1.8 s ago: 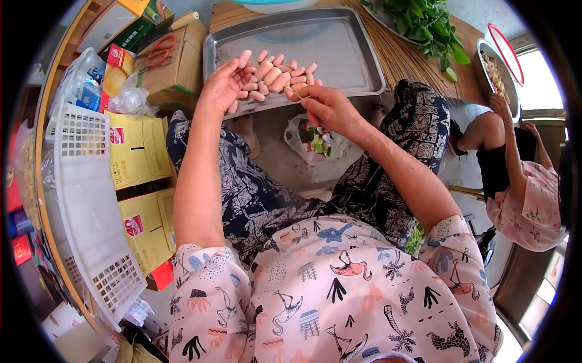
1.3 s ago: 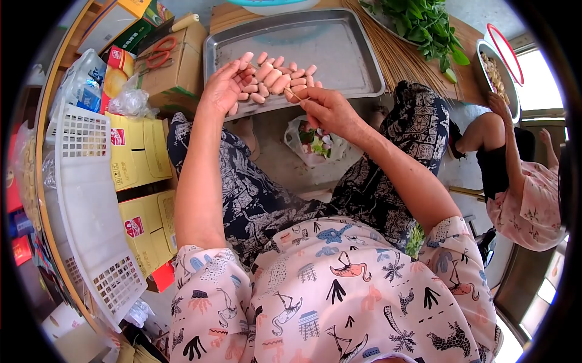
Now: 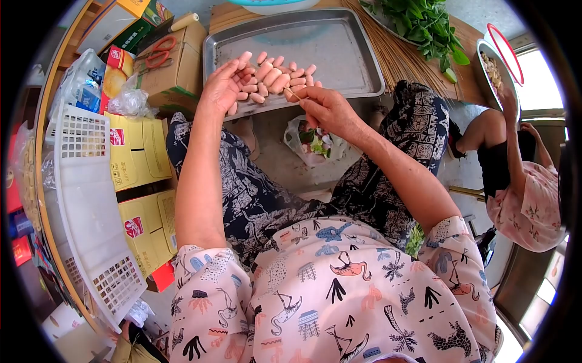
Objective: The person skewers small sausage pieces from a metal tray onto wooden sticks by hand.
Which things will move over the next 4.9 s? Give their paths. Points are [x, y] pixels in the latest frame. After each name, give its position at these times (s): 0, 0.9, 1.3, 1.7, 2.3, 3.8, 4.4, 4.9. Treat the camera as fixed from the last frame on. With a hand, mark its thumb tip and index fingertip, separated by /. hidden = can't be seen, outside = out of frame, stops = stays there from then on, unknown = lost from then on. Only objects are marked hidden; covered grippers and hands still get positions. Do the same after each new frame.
small pink sausage piece: [245, 60] [247, 60] [250, 60] [258, 62] [258, 59] [256, 59] [258, 57] [259, 55]
left hand: [236, 59]/[245, 58] [238, 60]/[247, 59] [242, 61]/[250, 60] [249, 63]/[259, 62] [255, 60]/[263, 60] [266, 66]/[271, 58] [279, 72]/[286, 68] [276, 70]/[281, 64]

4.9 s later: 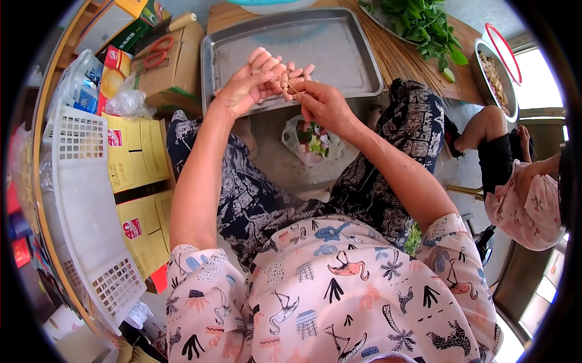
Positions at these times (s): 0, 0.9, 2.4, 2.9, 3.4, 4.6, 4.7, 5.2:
wooden skewer with sausages: [289, 85] [331, 49] outside outside outside hidden hidden hidden
thin wooden skewer: hidden hidden hidden hidden hidden [261, 95] [267, 95] [315, 67]
small pink sausage piece: [256, 54] outside hidden hidden hidden hidden hidden hidden
left hand: [274, 70]/[279, 63] [356, 129]/[357, 122] outside/[300, 1] [211, 66]/[214, 65] [223, 62]/[226, 60] [199, 53]/[207, 47] [209, 54]/[218, 48] [239, 66]/[241, 63]
right hand: [300, 95]/[291, 93] [350, 50]/[339, 44] [402, 55]/[391, 50] [439, 98]/[437, 96] [425, 100]/[428, 101] [317, 134]/[319, 132] [312, 130]/[310, 128] [319, 76]/[308, 80]

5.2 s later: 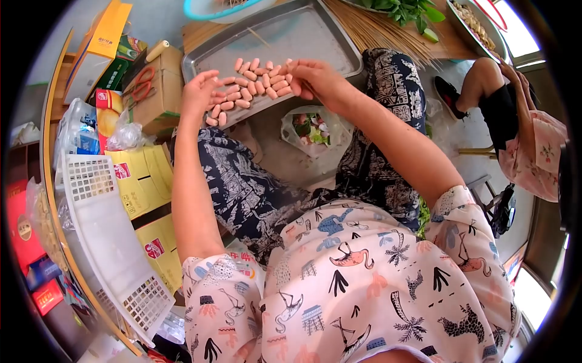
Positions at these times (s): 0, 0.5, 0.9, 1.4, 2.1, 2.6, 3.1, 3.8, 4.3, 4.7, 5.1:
thin wooden skewer: [284, 62] [292, 71] [293, 72] [287, 83] [277, 96] [280, 83] [276, 93] [275, 94] [275, 94] [277, 94] [296, 104]
small pink sausage piece: hidden hidden [222, 102] [221, 72] [217, 69] [215, 69] [217, 68] [218, 67] [221, 67] [226, 66] [252, 69]
left hand: [216, 79]/[218, 75] [222, 119]/[224, 111] [225, 108]/[223, 100] [216, 70]/[223, 66] [209, 69]/[220, 60] [209, 68]/[222, 60] [208, 68]/[220, 62] [209, 67]/[222, 62] [211, 66]/[223, 63] [217, 65]/[230, 61] [242, 65]/[254, 66]
right hand: [290, 70]/[281, 76] [294, 74]/[287, 83] [296, 75]/[290, 83] [290, 87]/[285, 95] [280, 99]/[278, 105] [285, 88]/[281, 94] [282, 96]/[278, 104] [282, 98]/[278, 105] [282, 97]/[278, 104] [280, 96]/[277, 103] [277, 90]/[273, 96]

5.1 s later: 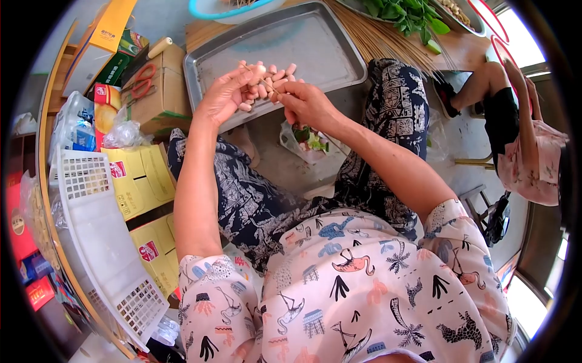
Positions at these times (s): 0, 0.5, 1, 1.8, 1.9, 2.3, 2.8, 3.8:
thin wooden skewer: [300, 113] [303, 113] [309, 113] [316, 116] [315, 115] [306, 118] [303, 119] [301, 120]
small pink sausage piece: [257, 74] [261, 73] [273, 81] [280, 82] [280, 83] [275, 91] stops
small pink sausage piece: hidden hidden hidden [240, 90] [243, 78] [237, 71] stops
left hand: [248, 69]/[260, 70] [250, 73]/[261, 71] [259, 78]/[267, 81] [247, 93]/[243, 92] [241, 80]/[243, 80] [229, 72]/[239, 74] [229, 73]/[237, 68] [233, 73]/[233, 67]

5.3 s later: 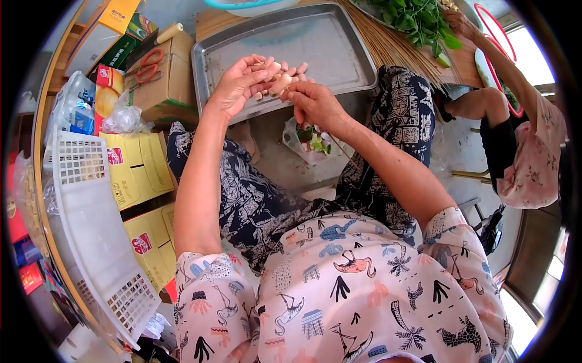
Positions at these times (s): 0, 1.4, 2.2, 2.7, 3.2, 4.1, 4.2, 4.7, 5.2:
small pink sausage piece: [280, 84] [288, 89] [282, 91] [282, 91] [282, 90] [268, 76] [268, 76] [270, 78] [272, 77]
small pink sausage piece: [271, 71] [280, 83] [275, 84] [275, 83] [275, 82] [261, 69] [261, 69] [263, 71] [265, 70]
small pink sausage piece: hidden [244, 69] [245, 64] [247, 64] [251, 65] [252, 63] [252, 63] [256, 64] [258, 63]
left hand: [267, 68]/[266, 57] [239, 71]/[242, 66] [238, 65]/[246, 60] [239, 66]/[247, 61] [241, 66]/[250, 61] [245, 63]/[252, 60] [244, 63]/[251, 61] [251, 63]/[257, 62] [263, 68]/[261, 59]

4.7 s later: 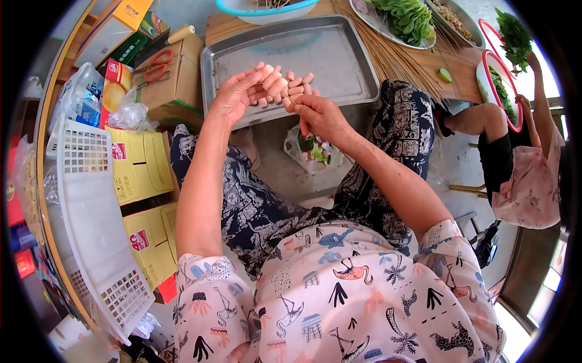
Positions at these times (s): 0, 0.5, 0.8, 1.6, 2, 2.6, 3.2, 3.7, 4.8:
small pink sausage piece: [277, 87] [279, 87] [280, 87] [282, 91] [282, 91] [287, 88] [294, 90] [289, 99] [281, 102]
small pink sausage piece: [271, 80] [273, 80] [274, 79] [274, 82] [277, 84] [281, 79] [287, 82] [282, 92] [275, 95]
small pink sausage piece: [265, 73] [266, 72] [267, 72] [265, 74] [267, 75] [274, 73] [281, 74] [276, 86] [268, 89]
small pink sausage piece: hidden hidden hidden hidden hidden hidden [232, 100] [244, 79] [246, 75]
left hand: [260, 72]/[266, 71] [272, 78]/[270, 68] [273, 78]/[274, 69] [276, 76]/[279, 73] [270, 70]/[278, 70] [233, 80]/[237, 82] [229, 105]/[231, 103] [244, 81]/[248, 77] [242, 76]/[243, 73]

